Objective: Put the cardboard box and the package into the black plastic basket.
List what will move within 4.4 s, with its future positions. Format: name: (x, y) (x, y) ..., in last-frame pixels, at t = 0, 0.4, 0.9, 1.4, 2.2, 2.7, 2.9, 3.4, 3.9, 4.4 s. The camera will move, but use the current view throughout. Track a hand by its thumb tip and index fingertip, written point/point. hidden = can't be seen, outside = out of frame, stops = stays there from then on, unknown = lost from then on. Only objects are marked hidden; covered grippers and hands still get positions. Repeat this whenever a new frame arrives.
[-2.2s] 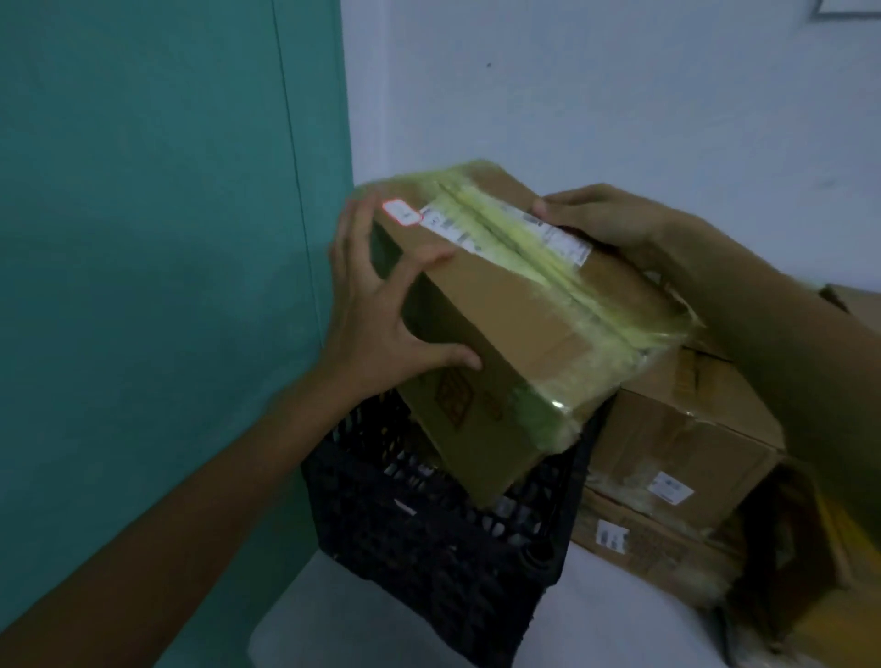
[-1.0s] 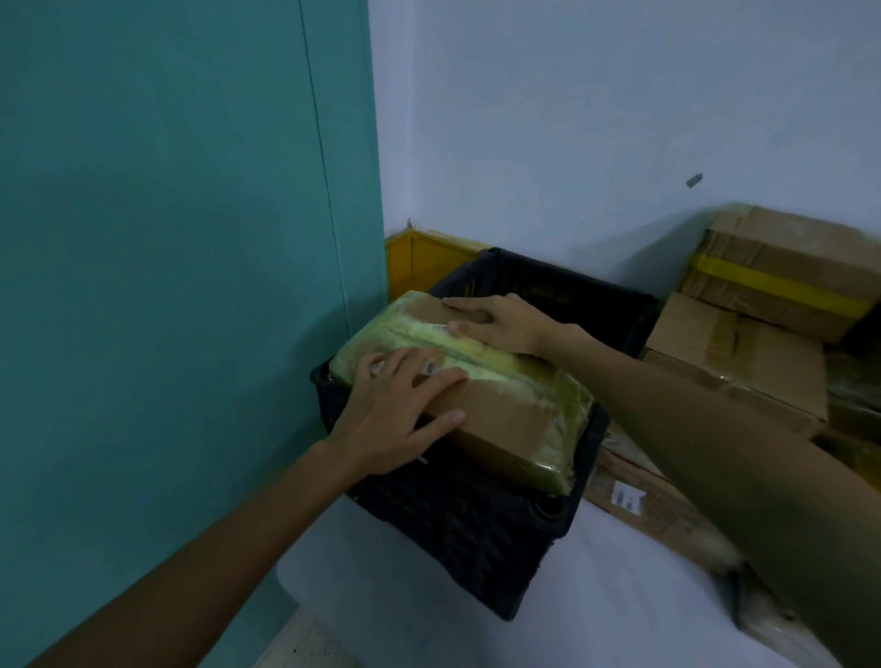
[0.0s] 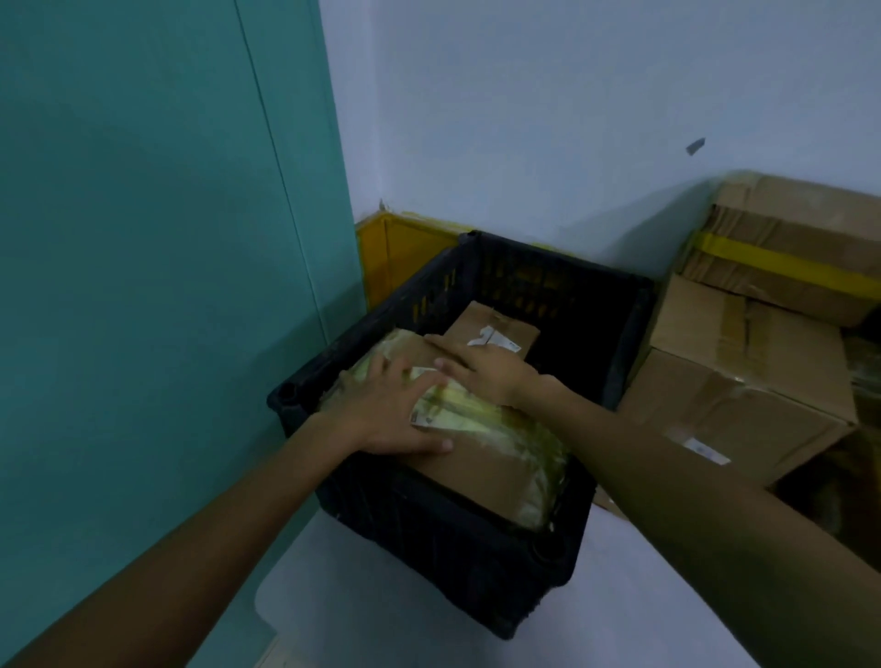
small box with yellow stripe: (787, 248) (787, 248) (787, 248) (795, 234) (809, 198) (642, 214) (553, 249) (503, 297) (512, 291) (540, 292)
left hand: (452, 439)/(446, 373) (538, 347)/(526, 294) (783, 297)/(770, 230) (741, 307)/(764, 221) (735, 256)/(724, 99) (591, 256)/(553, 136) (517, 287)/(480, 199) (485, 360)/(480, 327) (541, 331)/(483, 254) (536, 359)/(526, 260)
right hand: (434, 360)/(429, 330) (549, 277)/(573, 210) (879, 273)/outside (839, 273)/outside outside (702, 215)/(740, 163) (597, 242)/(624, 203) (529, 297)/(560, 286) (530, 298)/(549, 310) (545, 285)/(566, 229)

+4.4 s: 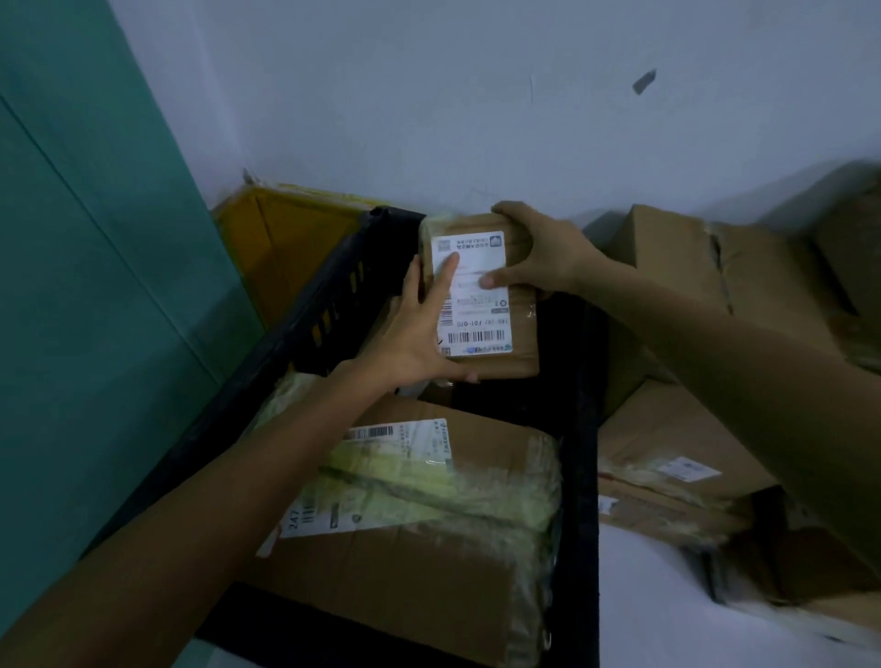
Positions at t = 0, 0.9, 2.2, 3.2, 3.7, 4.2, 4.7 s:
small box with yellow stripe: (479, 296) (506, 355) (528, 396) stops
medium box with clear-taped seam: (716, 351) (716, 351) (716, 351) outside outside outside (689, 106)
left hand: (483, 379)/(452, 250) (472, 391)/(471, 356) (619, 349)/(599, 277) (875, 467)/outside outside (868, 211)/outside outside
right hand: (482, 282)/(497, 201) (503, 390)/(512, 322) (640, 285)/(682, 172) outside outside outside outside

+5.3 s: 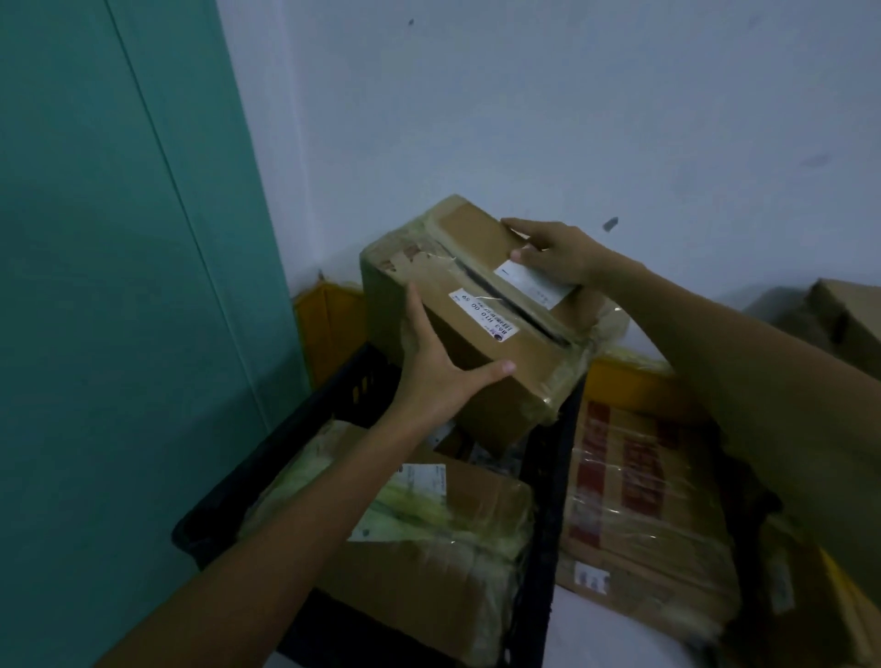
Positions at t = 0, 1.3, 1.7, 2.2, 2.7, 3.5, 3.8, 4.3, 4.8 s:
medium box with clear-taped seam: (489, 320) (460, 363) (468, 367) (469, 368) (486, 360) stops
small box with blue-scribbled label: (847, 317) (847, 317) (847, 317) (847, 317) (847, 317) outside outside outside (761, 347)
left hand: (512, 364)/(412, 275) (480, 328)/(430, 290) (499, 386)/(441, 351) (470, 402)/(447, 343) (581, 378)/(563, 324) outside outside outside (762, 323)/(658, 270)
right hand: (515, 250)/(505, 219) (474, 266)/(463, 263) (485, 321)/(483, 304) (539, 320)/(544, 312) (621, 330)/(641, 278) outside outside outside (826, 324)/(807, 303)

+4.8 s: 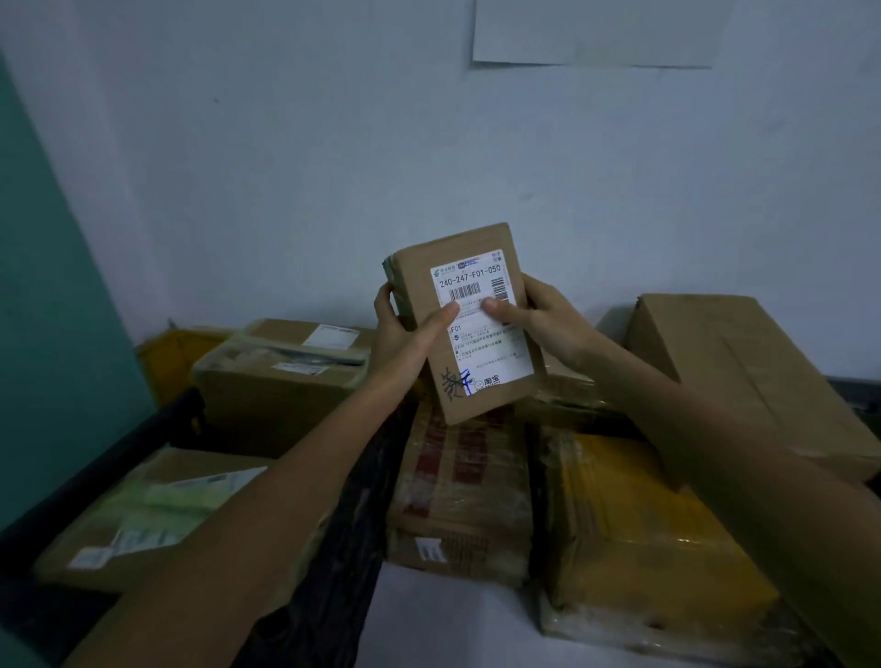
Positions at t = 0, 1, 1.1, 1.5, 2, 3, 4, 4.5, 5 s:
small box with blue-scribbled label: (465, 322) (232, 431) (230, 430) (224, 423) (213, 427) stops
small package wrapped in shiny tape: (571, 397) (571, 397) (571, 397) (571, 397) (571, 397) (551, 369) (507, 365) (410, 373) (198, 462)
left hand: (453, 304)/(398, 277) (187, 466)/(148, 433) (179, 466)/(137, 445) (140, 414)/(96, 366) (448, 361)/(440, 329) (534, 406)/(512, 334) (488, 356)/(450, 327) (353, 401)/(311, 364) (88, 490)/(60, 457)
right hand: (481, 298)/(477, 287) (220, 386)/(228, 370) (213, 382)/(221, 373) (231, 355)/(235, 352) (474, 328)/(481, 307) (562, 358)/(565, 338) (558, 343)/(565, 293) (443, 350)/(451, 326) (201, 423)/(287, 428)

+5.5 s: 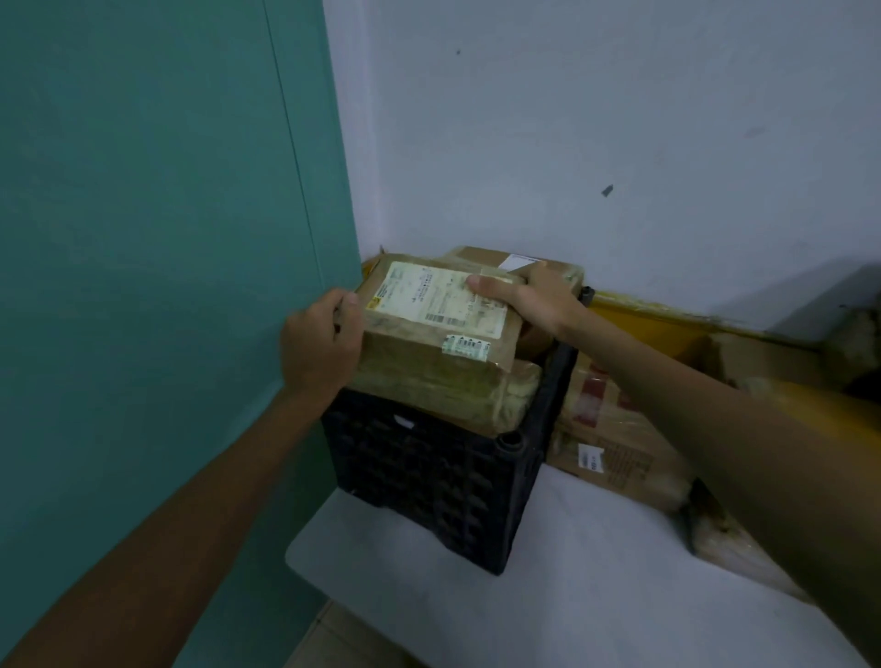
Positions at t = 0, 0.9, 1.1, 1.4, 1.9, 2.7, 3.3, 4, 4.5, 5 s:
small package wrapped in shiny tape: (434, 337) (448, 355) stops
cardboard box with red print: (622, 434) (622, 434) (622, 434) (622, 434) (628, 413) (615, 451) (629, 528) (670, 589) (676, 519) (669, 268)
left hand: (343, 291)/(347, 321) (440, 330)/(420, 299) (527, 322)/(516, 290) (651, 342)/(638, 307) (637, 394)/(628, 372) (604, 488)/(565, 426) (586, 554)/(544, 489) (650, 594)/(604, 524) (648, 465)/(609, 435) (606, 190)/(588, 215)
right hand: (468, 281)/(487, 309) (500, 303)/(515, 285) (583, 299)/(601, 281) (670, 353)/(697, 330) (619, 424)/(642, 385) (633, 484)/(632, 435) (667, 569)/(650, 515) outside outside/(831, 450) (810, 344)/outside

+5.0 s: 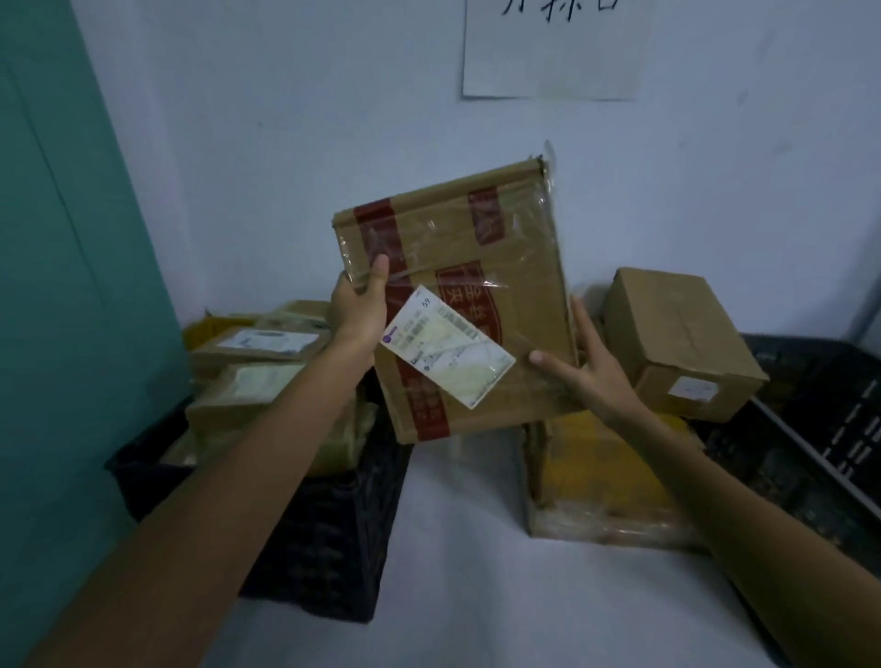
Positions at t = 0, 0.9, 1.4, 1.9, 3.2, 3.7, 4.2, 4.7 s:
cardboard box with red print: (461, 303) (346, 237) (348, 295) (341, 287) stops
long plain cardboard box: (677, 344) (677, 344) (677, 344) (677, 344) (729, 300) (734, 325) (741, 316) (658, 321)
left hand: (381, 251)/(377, 269) (347, 268)/(281, 230) (375, 338)/(363, 296) (394, 305)/(394, 272) (736, 339)/(708, 273) (797, 261)/(752, 220) (790, 232)/(733, 216) (700, 279)/(641, 239)
right hand: (529, 350)/(572, 289) (430, 212)/(433, 218) (411, 244)/(418, 252) (435, 260)/(456, 248) (804, 274)/(792, 271) outside/(849, 207) (855, 258)/outside (748, 253)/(748, 232)

